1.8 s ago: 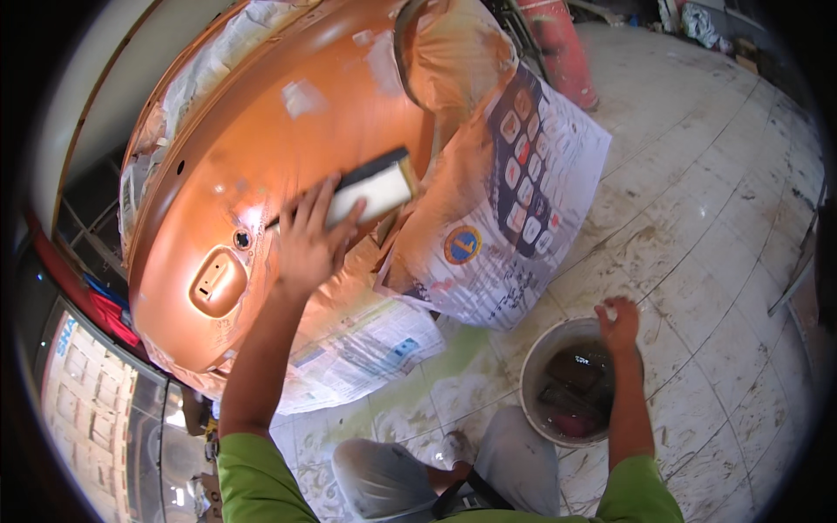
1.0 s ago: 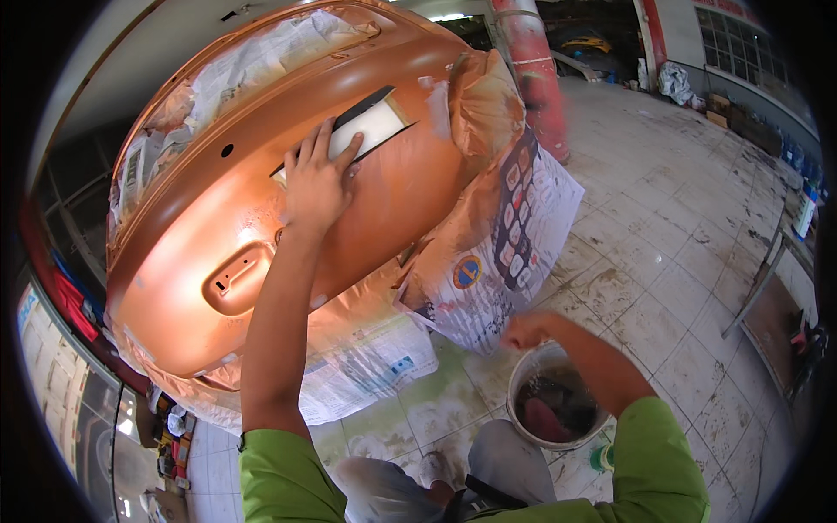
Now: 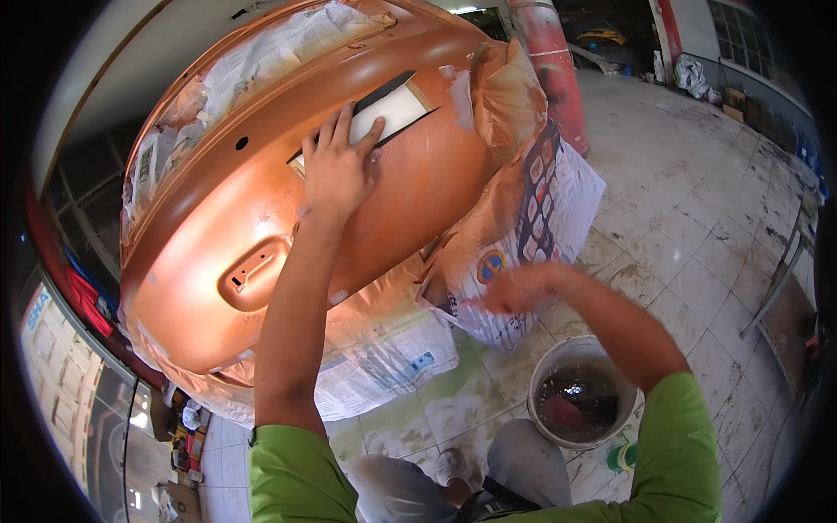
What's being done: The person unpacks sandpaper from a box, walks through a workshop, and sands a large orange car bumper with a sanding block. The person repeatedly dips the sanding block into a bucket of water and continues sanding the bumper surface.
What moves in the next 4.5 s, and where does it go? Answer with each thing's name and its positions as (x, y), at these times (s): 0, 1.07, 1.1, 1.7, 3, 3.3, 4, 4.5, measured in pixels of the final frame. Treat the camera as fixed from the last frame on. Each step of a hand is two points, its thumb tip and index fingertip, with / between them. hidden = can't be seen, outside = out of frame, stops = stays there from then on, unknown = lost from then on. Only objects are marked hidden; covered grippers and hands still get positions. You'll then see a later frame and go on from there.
white sanding block with black sandpaper: (362, 126) (426, 96) (430, 118) (452, 109) (460, 122) (461, 84) (464, 90) (452, 70)
left hand: (373, 163)/(384, 131) (425, 113)/(442, 86) (424, 129)/(442, 102) (444, 127)/(464, 104) (448, 136)/(473, 113) (458, 105)/(475, 84) (452, 122)/(473, 98) (453, 100)/(469, 77)
right hand: (499, 308)/(503, 312) (603, 327)/(608, 330) (602, 329)/(606, 331) (591, 332)/(597, 336) stops

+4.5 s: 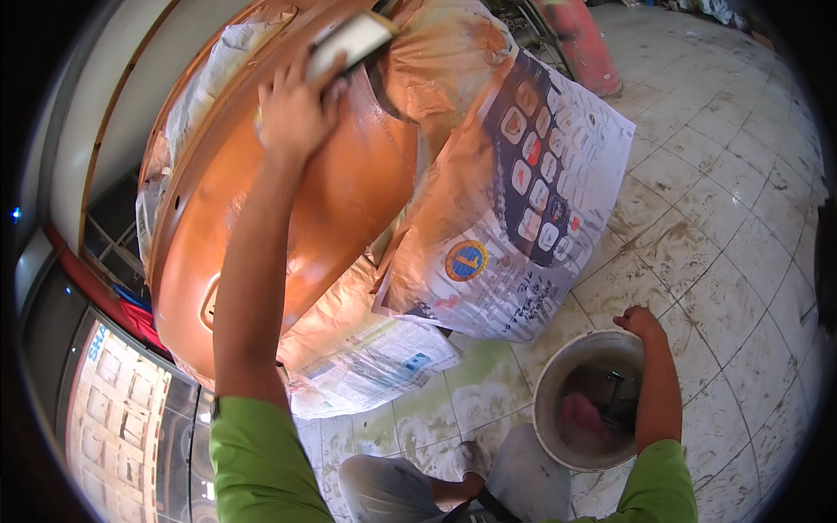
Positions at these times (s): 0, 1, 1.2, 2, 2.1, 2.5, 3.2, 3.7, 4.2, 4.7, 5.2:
white sanding block with black sandpaper: (328, 68) (331, 35) (357, 123) (338, 63) (372, 147) (346, 67) (362, 220) (350, 226) (326, 249) (332, 240) (333, 221)
left hand: (343, 99)/(354, 66) (343, 59)/(345, 31) (354, 143)/(365, 109) (351, 94)/(359, 62) (371, 167)/(383, 133) (359, 95)/(364, 66) (360, 243)/(373, 215) (347, 248)/(357, 222) (327, 266)/(337, 241) (327, 260)/(334, 235) (327, 246)/(335, 219)

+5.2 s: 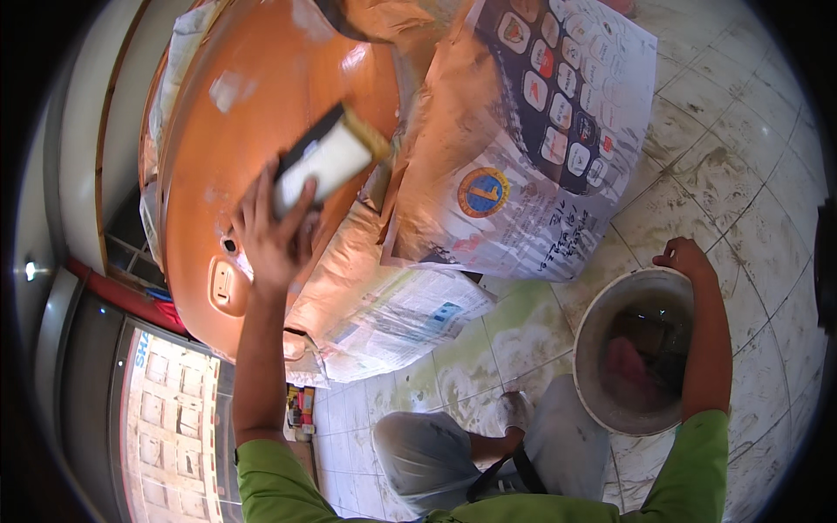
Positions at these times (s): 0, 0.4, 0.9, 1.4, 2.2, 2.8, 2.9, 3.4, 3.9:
white sanding block with black sandpaper: (311, 174) (302, 218) (311, 186) (310, 203) (259, 80) (314, 166) (319, 199) (308, 219) (309, 226)
left hand: (309, 203)/(312, 171) (302, 240)/(307, 213) (315, 212)/(313, 180) (313, 225)/(312, 195) (274, 113)/(271, 79) (316, 191)/(311, 162) (318, 217)/(318, 187) (316, 236)/(320, 208) (312, 243)/(320, 219)

